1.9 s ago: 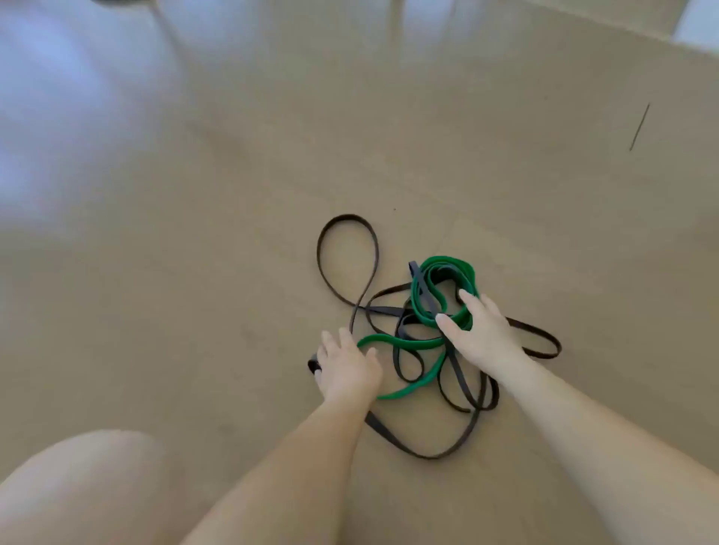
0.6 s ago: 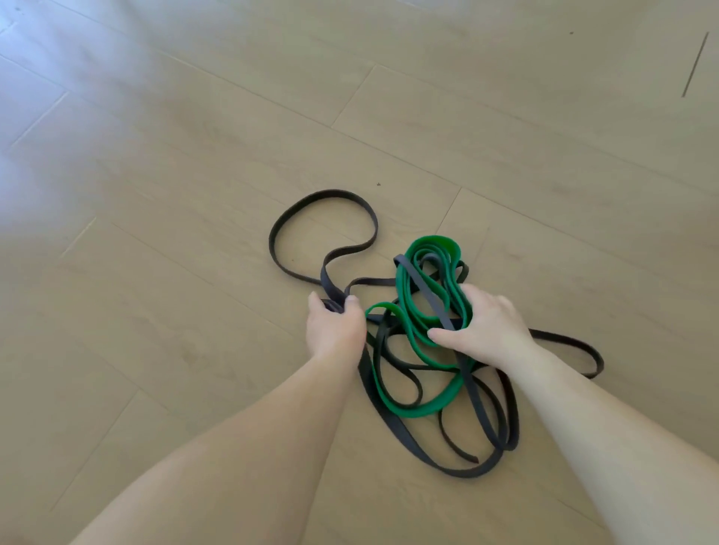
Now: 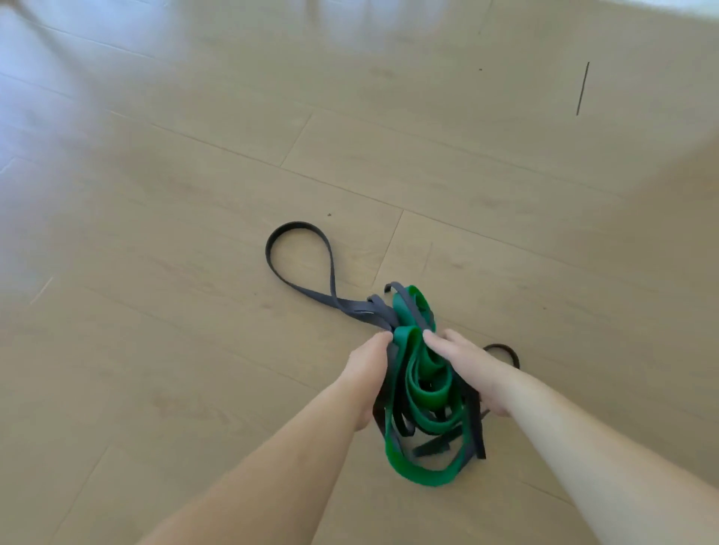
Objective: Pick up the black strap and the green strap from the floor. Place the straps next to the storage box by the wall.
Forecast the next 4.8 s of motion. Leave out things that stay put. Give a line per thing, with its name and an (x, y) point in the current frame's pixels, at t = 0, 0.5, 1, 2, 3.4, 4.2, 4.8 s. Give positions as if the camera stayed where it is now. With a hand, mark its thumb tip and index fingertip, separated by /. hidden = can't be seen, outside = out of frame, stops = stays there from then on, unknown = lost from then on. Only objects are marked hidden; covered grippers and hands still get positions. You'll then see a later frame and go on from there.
black strap: (380, 315) (481, 240) hidden hidden outside outside outside
green strap: (427, 382) (552, 334) hidden hidden hidden outside outside
left hand: (393, 337)/(411, 348) (500, 255)/(507, 249) unknown
right hand: (420, 327)/(423, 340) (532, 262)/(488, 276) unknown

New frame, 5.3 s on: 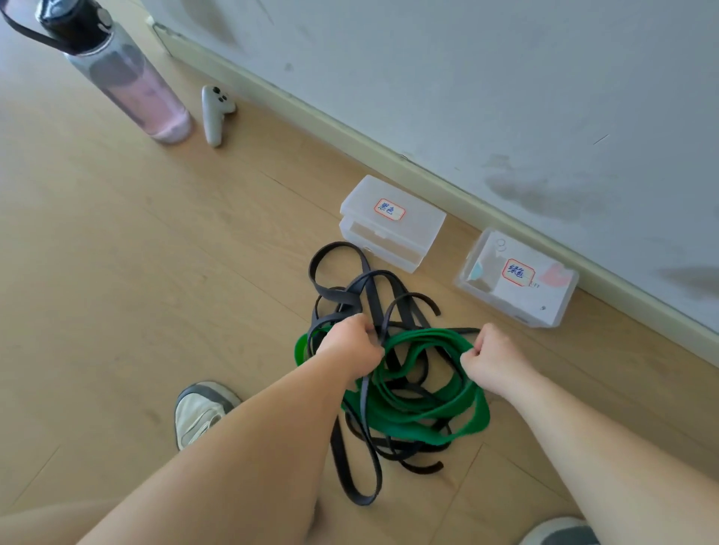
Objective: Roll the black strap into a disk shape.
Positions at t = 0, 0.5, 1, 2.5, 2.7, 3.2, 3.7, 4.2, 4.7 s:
black strap: (357, 309) (390, 350) (332, 351) (474, 185) outside hidden hidden hidden hidden
green strap: (421, 382) (434, 390) (414, 384) (464, 417) stops
left hand: (378, 348)/(371, 327) (395, 322)/(387, 319) (292, 370)/(291, 344) (462, 218)/(413, 199) (606, 124)/(607, 13) unknown
right hand: (472, 353)/(477, 351) (425, 330)/(406, 324) (421, 348)/(425, 332) (491, 140)/(486, 137) unknown

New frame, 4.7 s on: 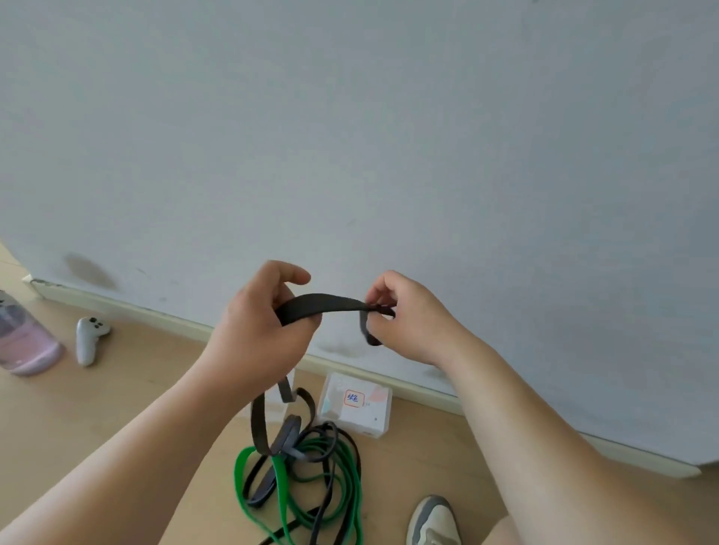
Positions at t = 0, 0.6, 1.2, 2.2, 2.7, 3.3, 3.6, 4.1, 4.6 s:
black strap: (331, 302) (350, 300) (315, 300) (312, 307) (309, 335) (305, 344) (311, 341) (326, 326) (318, 343)
left hand: (313, 308)/(309, 286) (335, 356)/(336, 319) (298, 317)/(285, 293) (291, 331)/(277, 298) (299, 382)/(321, 344) (314, 363)/(294, 329) (315, 354)/(305, 323) (279, 346)/(270, 315) (303, 373)/(313, 330)
right hand: (370, 315)/(365, 305) (355, 305)/(351, 293) (354, 343)/(364, 311) (371, 358)/(381, 338) (313, 346)/(309, 328) (357, 380)/(372, 348) (332, 362)/(338, 341) (398, 332)/(396, 326) (334, 349)/(325, 331)

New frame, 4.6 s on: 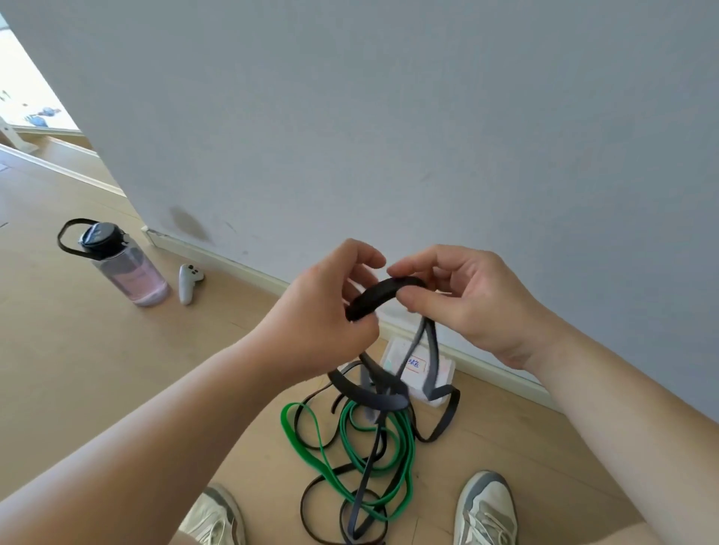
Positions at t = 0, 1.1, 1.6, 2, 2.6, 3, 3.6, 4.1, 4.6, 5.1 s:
black strap: (388, 289) (392, 264) (372, 286) (380, 270) (384, 262) (387, 263) (385, 260) (374, 253) (380, 250) (366, 272)
left hand: (371, 316)/(384, 276) (368, 309)/(371, 250) (365, 288)/(379, 275) (361, 279)/(369, 242) (371, 273)/(382, 252) (372, 278)/(379, 260) (368, 272)/(377, 244) (355, 254)/(362, 250) (358, 261)/(376, 248) (346, 266)/(362, 234)
right hand: (403, 296)/(396, 277) (405, 272)/(399, 264) (386, 288)/(381, 271) (402, 275)/(390, 268) (397, 271)/(397, 269) (393, 265)/(393, 269) (399, 265)/(397, 266) (386, 269)/(383, 273) (387, 260)/(383, 263) (378, 293)/(374, 293)

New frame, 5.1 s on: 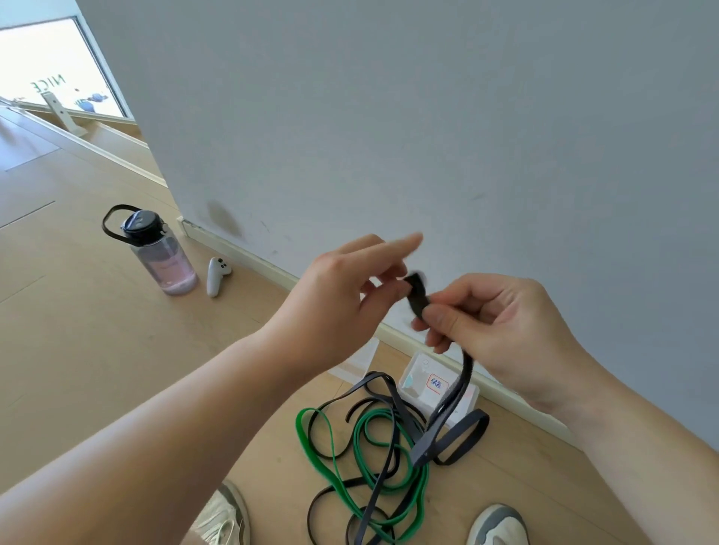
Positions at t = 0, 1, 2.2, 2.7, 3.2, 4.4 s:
black strap: (417, 293) (411, 280) (420, 273) (444, 284) (432, 279) (429, 255)
left hand: (396, 284)/(416, 253) (392, 274)/(409, 269) (410, 275)/(412, 268) (422, 298)/(429, 300) (423, 290)/(422, 272) (422, 272)/(413, 255)
right hand: (428, 316)/(424, 315) (424, 289)/(423, 295) (439, 282)/(433, 280) (453, 278)/(451, 273) (459, 272)/(447, 276) (442, 267)/(452, 244)

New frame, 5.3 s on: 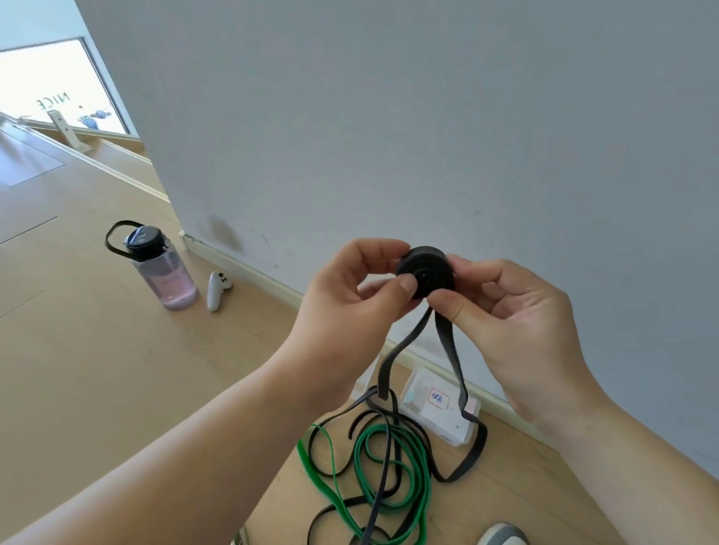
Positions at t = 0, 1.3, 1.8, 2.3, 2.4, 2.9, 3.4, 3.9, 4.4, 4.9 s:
black strap: (425, 273) (428, 311) (437, 292) (431, 302) (427, 282) (438, 298) (429, 313) (434, 310) (438, 279) (431, 319)
left hand: (409, 284)/(407, 258) (422, 323)/(432, 289) (427, 302)/(411, 288) (411, 300)/(421, 275) (403, 286)/(405, 253) (422, 298)/(416, 280) (419, 310)/(430, 280) (420, 311)/(421, 280) (410, 286)/(404, 256) (421, 318)/(436, 276)
right hand: (436, 297)/(446, 264) (443, 314)/(434, 296) (456, 300)/(465, 288) (451, 302)/(457, 276) (452, 297)/(459, 265) (457, 299)/(452, 275) (447, 310)/(454, 279) (455, 305)/(431, 292) (463, 290)/(471, 247) (456, 309)/(438, 308)

